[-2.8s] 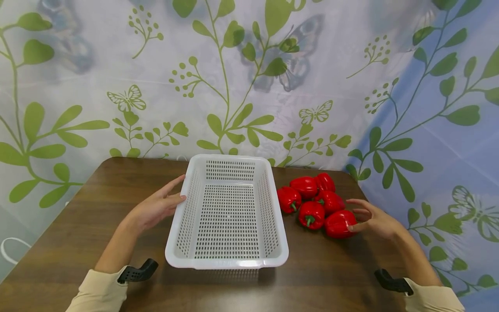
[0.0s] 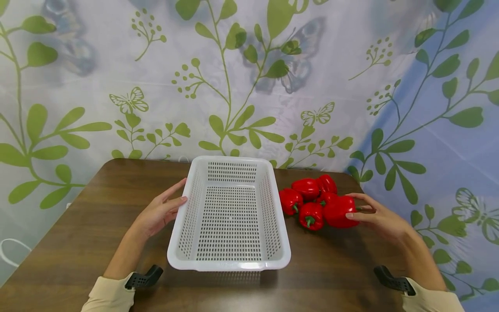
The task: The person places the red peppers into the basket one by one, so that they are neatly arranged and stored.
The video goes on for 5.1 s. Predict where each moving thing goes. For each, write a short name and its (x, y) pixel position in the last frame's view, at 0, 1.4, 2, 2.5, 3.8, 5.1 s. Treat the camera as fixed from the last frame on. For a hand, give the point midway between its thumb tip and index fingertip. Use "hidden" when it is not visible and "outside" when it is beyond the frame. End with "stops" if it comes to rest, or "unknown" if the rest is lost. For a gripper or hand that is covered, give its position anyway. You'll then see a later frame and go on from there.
red bell pepper: (341, 211) (312, 183) (287, 173) (257, 164) (218, 175) (214, 182)
right hand: (353, 205) (320, 175) (290, 166) (258, 157) (217, 169) (213, 177)

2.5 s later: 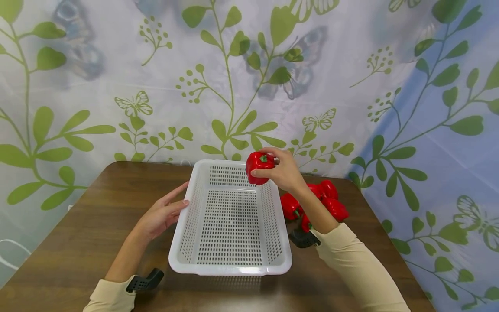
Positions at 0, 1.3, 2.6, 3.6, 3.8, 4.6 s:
red bell pepper: (260, 168) (220, 178) (216, 186) stops
right hand: (260, 161) (220, 172) (215, 180) (213, 179) (213, 178) (221, 166)

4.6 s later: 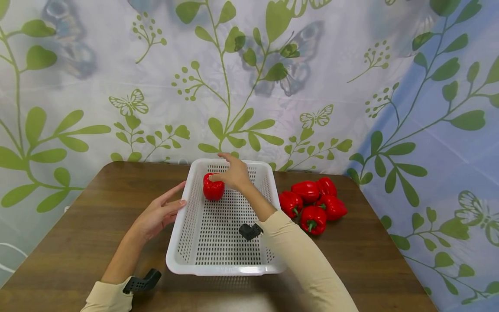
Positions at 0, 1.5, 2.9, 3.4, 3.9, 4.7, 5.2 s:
right hand: (218, 165) (294, 179) (315, 212) (314, 218) (313, 222) (314, 223) (317, 224)

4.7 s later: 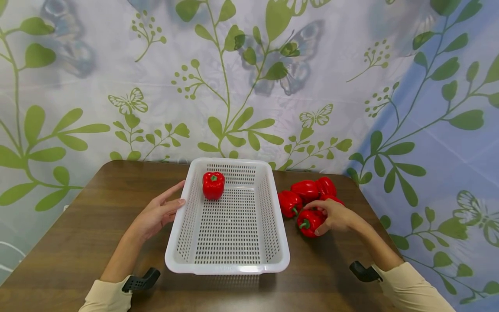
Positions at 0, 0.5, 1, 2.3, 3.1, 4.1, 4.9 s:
red bell pepper: (311, 223) (313, 223) (314, 218) (294, 176) (261, 164) (241, 172) (237, 183)
right hand: (313, 222) (316, 223) (315, 216) (298, 173) (267, 160) (246, 167) (242, 178)

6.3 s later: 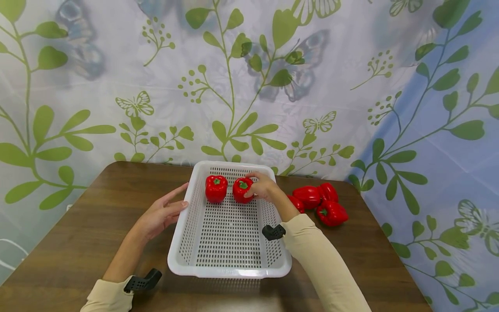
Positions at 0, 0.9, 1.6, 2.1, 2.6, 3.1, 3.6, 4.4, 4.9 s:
right hand: (248, 186) (249, 185) (256, 176) (279, 175) (309, 180) (326, 192) (334, 205) (335, 211) (333, 212)

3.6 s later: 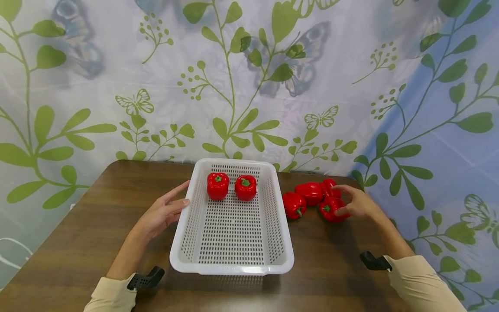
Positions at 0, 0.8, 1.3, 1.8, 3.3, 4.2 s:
red bell pepper: (334, 210) (333, 208) (333, 208) (333, 208) (337, 197) (316, 185)
right hand: (337, 201) (337, 207) (336, 208) (336, 207) (339, 194) (320, 178)

